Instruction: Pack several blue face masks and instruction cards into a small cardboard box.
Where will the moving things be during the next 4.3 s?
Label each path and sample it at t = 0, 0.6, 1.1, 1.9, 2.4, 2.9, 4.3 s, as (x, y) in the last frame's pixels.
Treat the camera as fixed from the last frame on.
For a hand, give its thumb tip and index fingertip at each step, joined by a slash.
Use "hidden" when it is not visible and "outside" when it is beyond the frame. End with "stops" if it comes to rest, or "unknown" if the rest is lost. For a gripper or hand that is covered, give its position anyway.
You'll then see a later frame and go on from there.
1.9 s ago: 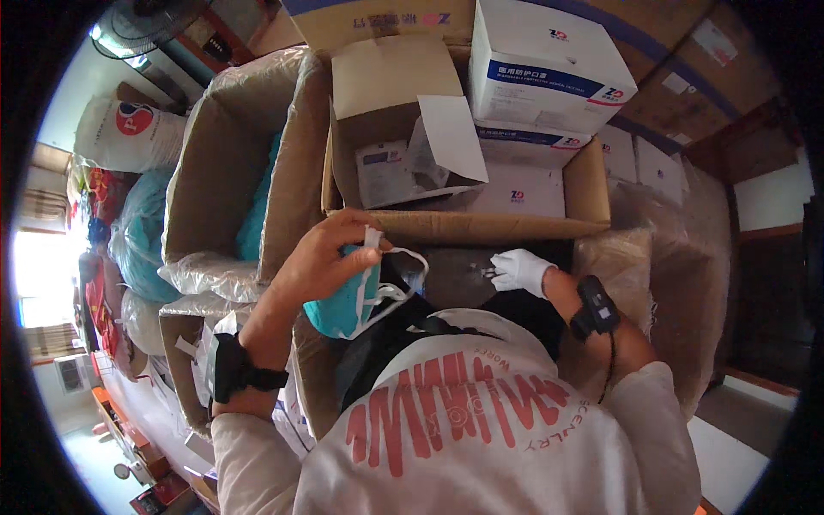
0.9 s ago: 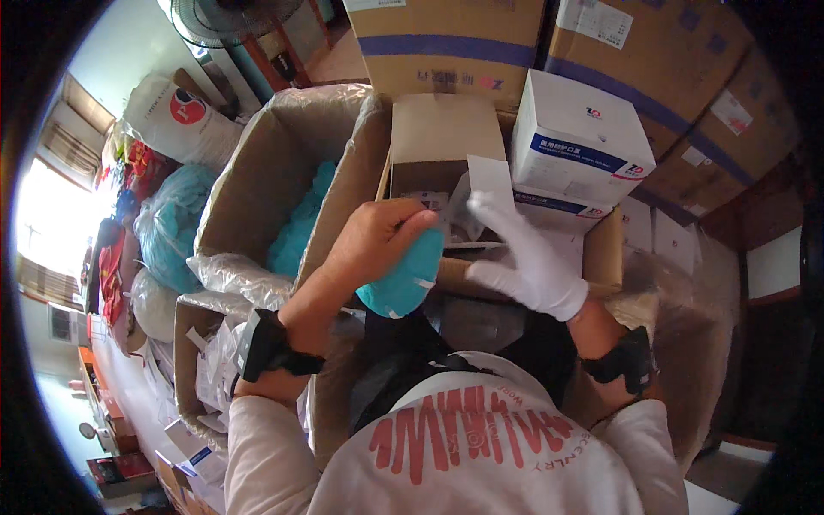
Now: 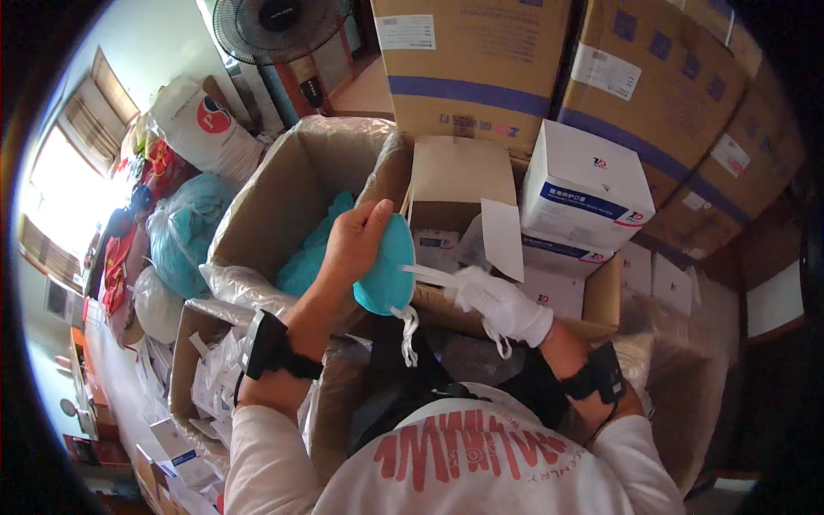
teal face masks: (386, 270) (375, 215) (417, 243) (373, 224) hidden hidden hidden
white elastic mask straps: (444, 281) (432, 253) (459, 304) (438, 372) (660, 339) (643, 400) hidden
left hand: (395, 208)/(393, 229) (365, 167)/(363, 185) (385, 185)/(404, 202) (340, 198)/(342, 204) (247, 245)/(244, 247) (295, 201)/(296, 199) (596, 247)/(607, 264)
right hand: (463, 293)/(452, 301) (430, 351)/(431, 351) (460, 251)/(442, 265) (441, 312)/(433, 310) (688, 305)/(674, 299) (702, 407)/(698, 404) (599, 339)/(597, 315)

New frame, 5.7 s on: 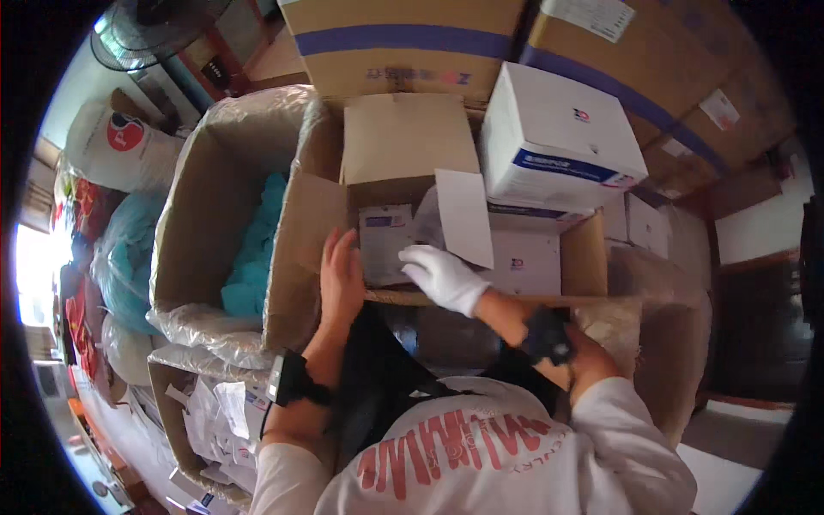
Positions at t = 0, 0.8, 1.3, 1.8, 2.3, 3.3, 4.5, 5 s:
white mask packets: (429, 219) (398, 225) (393, 245) (388, 237) (419, 242) (450, 363) (412, 381) (432, 345)
teal face masks: hidden hidden hidden hidden hidden hidden (416, 341) (413, 320)
left hand: (354, 254)/(350, 235) (360, 268)/(360, 257) (363, 268)/(364, 260) (365, 266)/(364, 257) (386, 246)/(392, 231) (435, 317)/(430, 310) (407, 278)/(410, 288) (398, 278)/(392, 274)
right hand: (408, 270)/(405, 253) (414, 210)/(419, 211) (399, 247)/(409, 248) (398, 247)/(405, 245) (453, 247)/(449, 225) (502, 321)/(509, 274) (462, 401)/(477, 390) (500, 356)/(521, 266)

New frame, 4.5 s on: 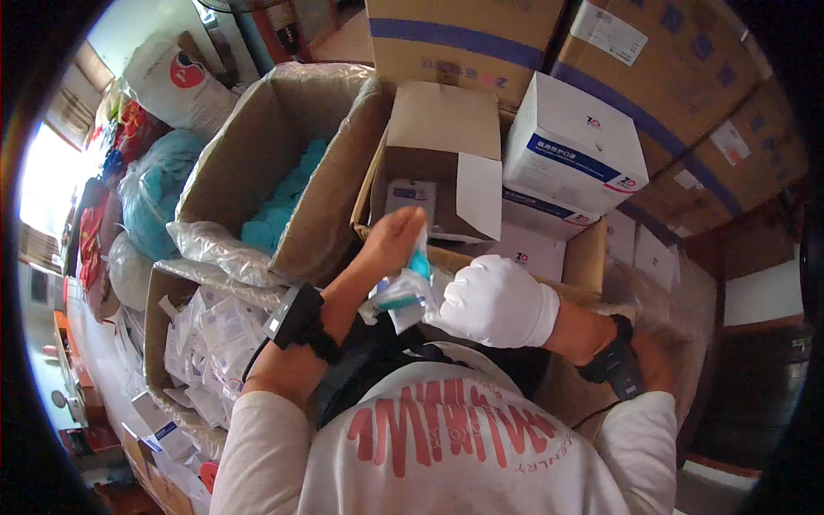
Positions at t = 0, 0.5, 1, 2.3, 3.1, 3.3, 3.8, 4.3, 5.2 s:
white mask packets: (406, 290) (434, 246) (396, 237) (410, 225) (415, 253) (386, 250) (373, 265) (350, 244) (210, 333)
teal face masks: (418, 264) (420, 235) (410, 230) (413, 215) (610, 192) (449, 282) (434, 296) (546, 141) (493, 234)
white elastic mask straps: hidden hidden hidden hidden (601, 283) (479, 354) (478, 333) (487, 276) hidden
left hand: (424, 214)/(424, 230) (417, 194)/(413, 192) (382, 157)/(380, 166) (384, 166)/(380, 178) (359, 193)/(362, 198) (363, 211)/(368, 213) (376, 219)/(384, 207) (275, 212)/(284, 211) (218, 309)/(218, 309)
right hand: (446, 320)/(463, 314) (488, 235)/(515, 178) (423, 272)/(448, 270) (425, 216)/(419, 200) (527, 164)/(525, 156) (439, 220)/(431, 219) (410, 237)/(409, 208) (522, 131)/(511, 134) (502, 205)/(497, 203)

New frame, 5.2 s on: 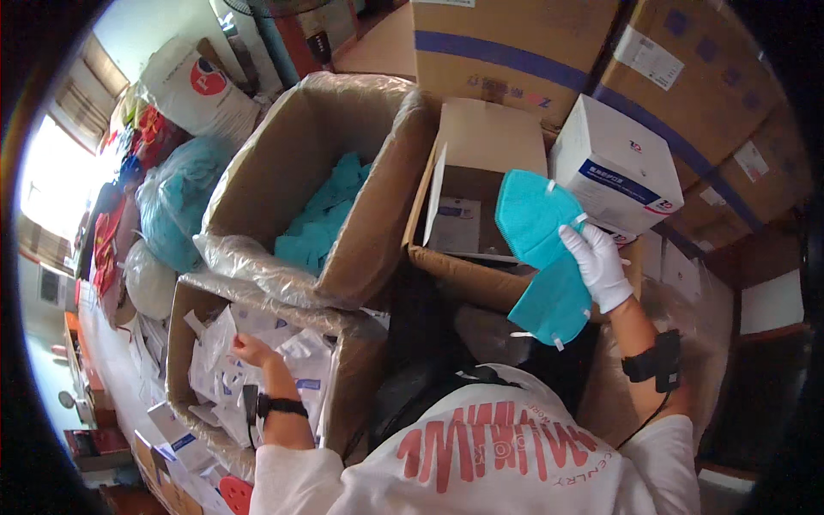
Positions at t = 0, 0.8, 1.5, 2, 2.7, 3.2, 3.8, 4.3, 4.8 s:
teal face masks: (547, 257) (505, 271) (510, 318) (486, 313) (480, 298) (471, 317) (402, 333) (450, 361) (415, 415)
white elastic mask straps: hidden hidden hidden hidden (511, 352) (489, 346) (485, 281) (494, 346) (529, 398)
left hand: (240, 335)/(238, 335) (451, 262)/(468, 260) (504, 305)/(503, 290) (483, 292)/(484, 271) (494, 262)/(480, 247) (477, 228)/(474, 249) (459, 279)/(451, 270) (516, 331)/(495, 325) (469, 410)/(442, 394)
right hand: (558, 229)/(549, 226) (561, 223)/(541, 225) (500, 250)/(489, 216) (503, 297)/(506, 279) (493, 308)/(500, 288) (497, 304)/(482, 301) (543, 264)/(538, 282) (528, 340)/(511, 328) (597, 401)/(585, 406)

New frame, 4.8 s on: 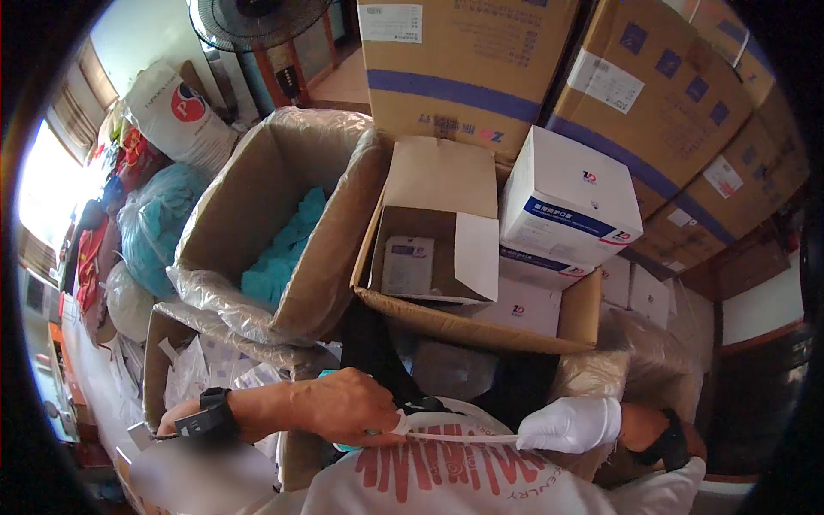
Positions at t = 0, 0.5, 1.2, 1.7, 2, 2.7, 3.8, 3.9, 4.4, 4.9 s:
teal face masks: (348, 442) (304, 385) (395, 288) (333, 262) (309, 283) (394, 384) (316, 388) (353, 379) (406, 348) (409, 352)
white elastic mask straps: (457, 438) (346, 404) (428, 339) (394, 308) (392, 329) (434, 372) (359, 395) (384, 375) (449, 364) (439, 346)
left hand: (396, 442)/(374, 426) (330, 344)/(319, 348) (379, 177)/(389, 199) (319, 172)/(325, 191) (327, 214)/(312, 203) (445, 346)/(437, 337) (334, 338)/(344, 351) (385, 320)/(385, 321) (449, 289)/(439, 287) (436, 271)/(444, 294)
right hand: (529, 445)/(520, 448) (605, 366)/(597, 374) (432, 328)/(400, 345) (439, 356)/(422, 380) (452, 358)/(453, 375) (454, 333)/(451, 329) (567, 393)/(570, 406) (575, 376)/(574, 389) (527, 374)/(517, 374) (438, 366)/(437, 309)

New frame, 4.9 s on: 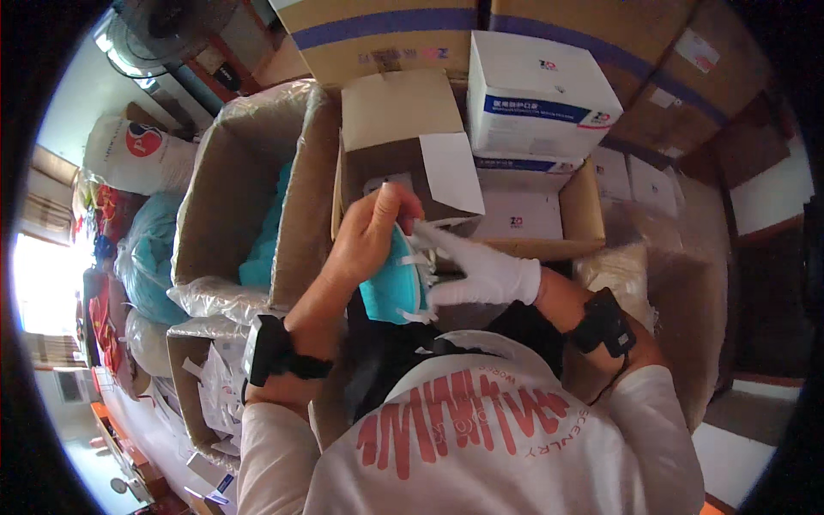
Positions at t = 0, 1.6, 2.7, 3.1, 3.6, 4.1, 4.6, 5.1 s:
teal face masks: (391, 283) (385, 218) (300, 218) (345, 249) (332, 212) hidden hidden hidden
white elastic mask straps: (425, 270) (428, 274) (446, 202) (414, 284) (484, 368) (710, 307) (655, 319) hidden
left hand: (393, 188)/(415, 213) (332, 125)/(364, 158) (234, 177)/(264, 184) (295, 175)/(328, 200) (276, 174)/(297, 183) (217, 230)/(218, 243) (318, 172)/(327, 167) (401, 212)/(404, 215)
right hand: (430, 292)/(417, 232) (440, 153)/(433, 161) (414, 186)/(402, 197) (350, 250)/(351, 261) (455, 389)/(442, 393) (733, 293)/(737, 289) (734, 275)/(716, 276) (678, 217)/(671, 223)

